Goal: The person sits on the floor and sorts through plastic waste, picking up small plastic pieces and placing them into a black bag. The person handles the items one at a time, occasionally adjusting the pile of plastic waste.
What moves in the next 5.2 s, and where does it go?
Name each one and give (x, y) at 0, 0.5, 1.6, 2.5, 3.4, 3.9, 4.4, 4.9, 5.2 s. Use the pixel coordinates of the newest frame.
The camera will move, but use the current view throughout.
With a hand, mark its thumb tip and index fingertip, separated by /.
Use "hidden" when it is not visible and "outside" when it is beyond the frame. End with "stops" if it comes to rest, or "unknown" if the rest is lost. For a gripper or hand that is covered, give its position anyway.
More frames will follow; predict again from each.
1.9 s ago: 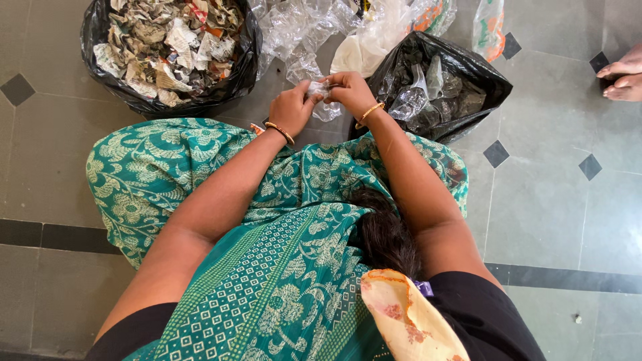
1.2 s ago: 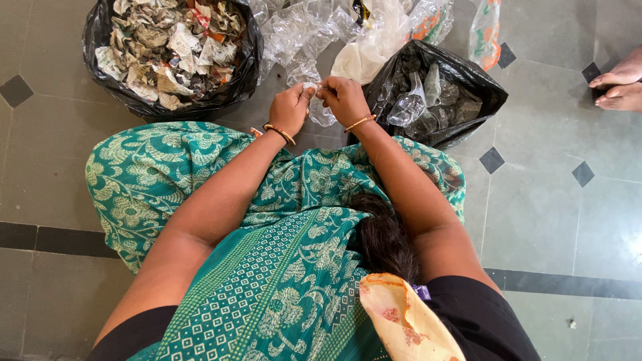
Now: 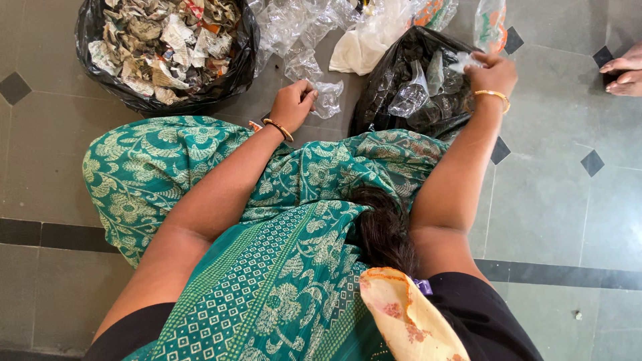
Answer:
clear plastic cup: (463, 63) (462, 75) (463, 85) stops
clear plastic cup: (327, 99) (327, 99) (327, 99) (315, 90) (313, 93) (320, 92) (319, 94) (304, 97) (304, 97)
left hand: (316, 92)/(314, 96) (316, 94)/(314, 97) (316, 95)/(313, 98) (320, 100)/(314, 68) (316, 102)/(311, 78) (319, 97)/(311, 68) (316, 97)/(320, 85) (298, 93)/(301, 86) (306, 91)/(298, 83)
right hand: (468, 70)/(477, 55) (466, 86)/(476, 65) (342, 93)/(337, 87) (335, 82)/(332, 78) (323, 106)/(329, 83) (340, 87)/(339, 76) (336, 90)/(334, 80) (310, 106)/(310, 91) (309, 112)/(318, 97)

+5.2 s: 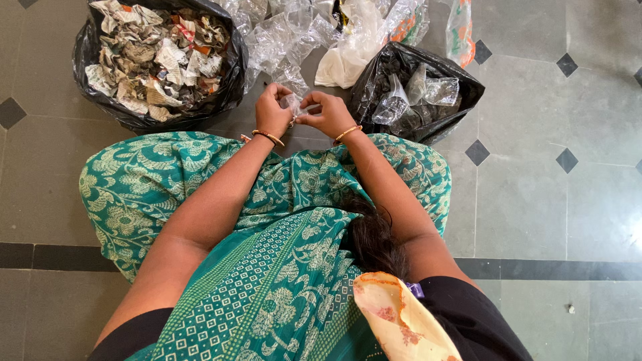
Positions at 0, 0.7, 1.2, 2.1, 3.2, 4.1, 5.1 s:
clear plastic cup: (293, 105) (309, 101) (308, 99) (307, 104) (302, 97) stops
left hand: (295, 102)/(287, 95) (300, 100)/(306, 94) (313, 110)/(315, 94) (304, 107)/(308, 98) (304, 96)/(302, 89) (312, 104)/(302, 106) (311, 103)/(305, 109)
right hand: (298, 121)/(306, 107) (308, 107)/(311, 93) (315, 101)/(315, 90) (313, 103)/(304, 91) (306, 104)/(303, 83) (312, 93)/(316, 95) (314, 96)/(315, 98)

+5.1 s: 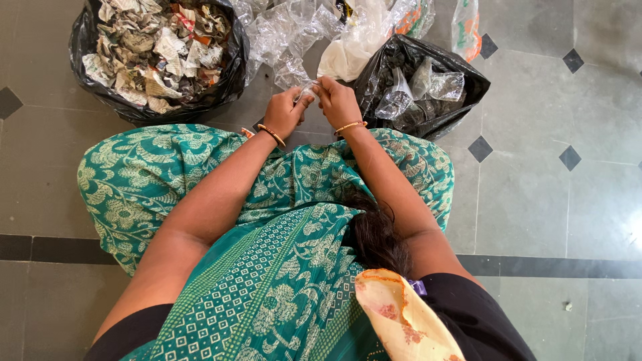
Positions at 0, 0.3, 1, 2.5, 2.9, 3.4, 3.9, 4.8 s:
clear plastic cup: (306, 93) (316, 88) (386, 89) (413, 123) stops
crushed orange and white paper cup: hidden hidden hidden hidden (297, 102) (305, 100) (303, 102) (283, 77)
left hand: (314, 97)/(307, 102) (308, 93)/(304, 102) (306, 99)/(305, 105) (294, 128)/(297, 121) (298, 106)/(298, 96) (301, 94)/(302, 91) (298, 89)/(302, 101) (278, 75)/(285, 86)
right hand: (317, 89)/(318, 91) (327, 83)/(327, 77) (391, 86)/(393, 75) (342, 92)/(343, 82) (321, 102)/(319, 85) (306, 109)/(303, 86) (310, 103)/(305, 88) (309, 93)/(309, 79)

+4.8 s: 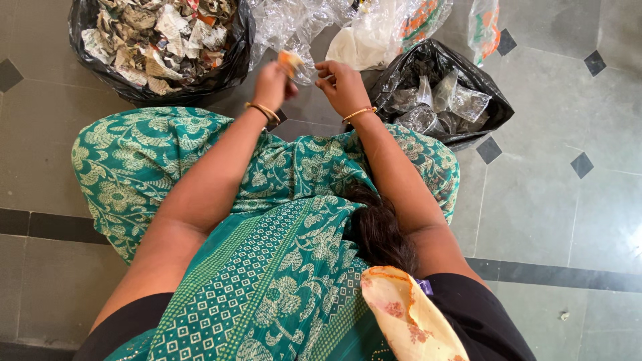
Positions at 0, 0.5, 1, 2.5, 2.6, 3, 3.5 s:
crushed orange and white paper cup: (290, 63) (184, 7) hidden outside stops
pile of clear plastic cups: (291, 26) (291, 26) (291, 26) (291, 26) (291, 26) outside (325, 2)
left hand: (285, 61)/(292, 72) (169, 9)/(204, 11) (287, 75)/(283, 54) outside unknown
right hand: (317, 81)/(318, 67) (317, 92)/(315, 83) (318, 95)/(317, 85) (316, 92)/(314, 81) stops

